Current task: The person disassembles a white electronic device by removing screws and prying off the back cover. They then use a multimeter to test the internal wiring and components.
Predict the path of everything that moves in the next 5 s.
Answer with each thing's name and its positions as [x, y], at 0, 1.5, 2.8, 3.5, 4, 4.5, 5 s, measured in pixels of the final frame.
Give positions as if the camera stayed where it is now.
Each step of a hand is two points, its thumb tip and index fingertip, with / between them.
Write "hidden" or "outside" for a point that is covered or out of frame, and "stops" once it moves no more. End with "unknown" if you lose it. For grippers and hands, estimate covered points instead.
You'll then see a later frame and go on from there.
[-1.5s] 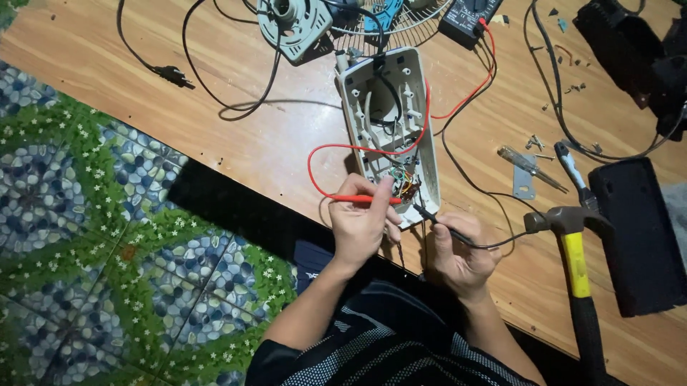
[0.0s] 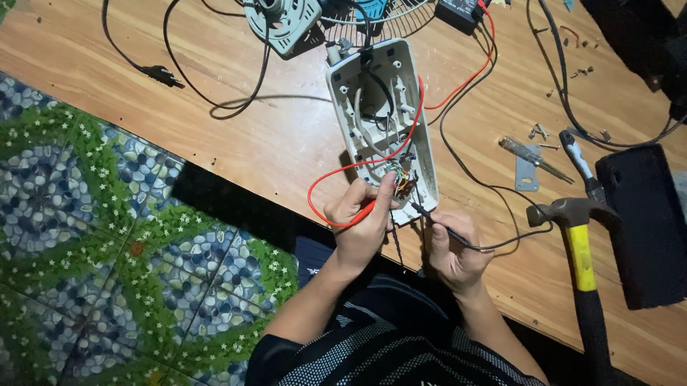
red multimeter probe: [364, 212] [367, 215] [363, 241] [374, 228] stops
left hand: [396, 179]/[389, 205] [399, 180]/[389, 209] [399, 201]/[392, 230] [389, 196]/[396, 180] [402, 183]/[388, 222] stops

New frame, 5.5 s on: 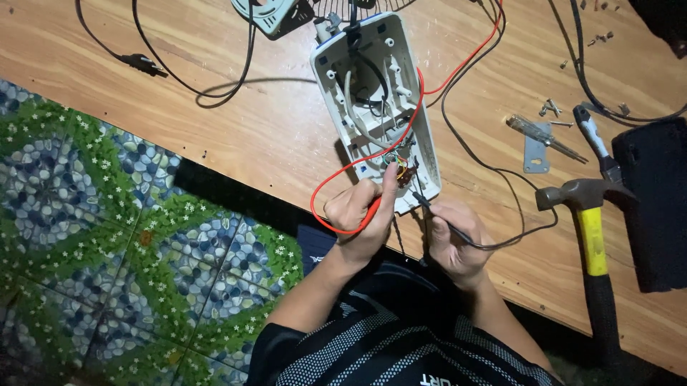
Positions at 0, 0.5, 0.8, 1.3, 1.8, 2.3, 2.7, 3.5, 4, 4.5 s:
red multimeter probe: [371, 213] [372, 206] [371, 198] stops
black multimeter probe: [443, 220] [445, 217] [444, 210] [442, 204] [441, 206] [441, 205] [442, 206] [444, 205] [444, 207] [438, 206]
left hand: [386, 178]/[393, 161] [399, 158]/[382, 202] [388, 161]/[391, 150] [391, 156]/[390, 162] [390, 156]/[386, 174] [390, 159]/[390, 155] [389, 153]/[383, 180] [391, 156]/[385, 173] [389, 157]/[382, 184] [389, 156]/[383, 179]
right hand: [435, 216]/[432, 207] [434, 209]/[431, 202] [432, 205]/[433, 194] [429, 201]/[432, 192] [431, 201]/[432, 193] [430, 201]/[430, 191] [431, 202]/[432, 192] [432, 200]/[432, 191] [428, 201]/[428, 190] [424, 201]/[424, 190]

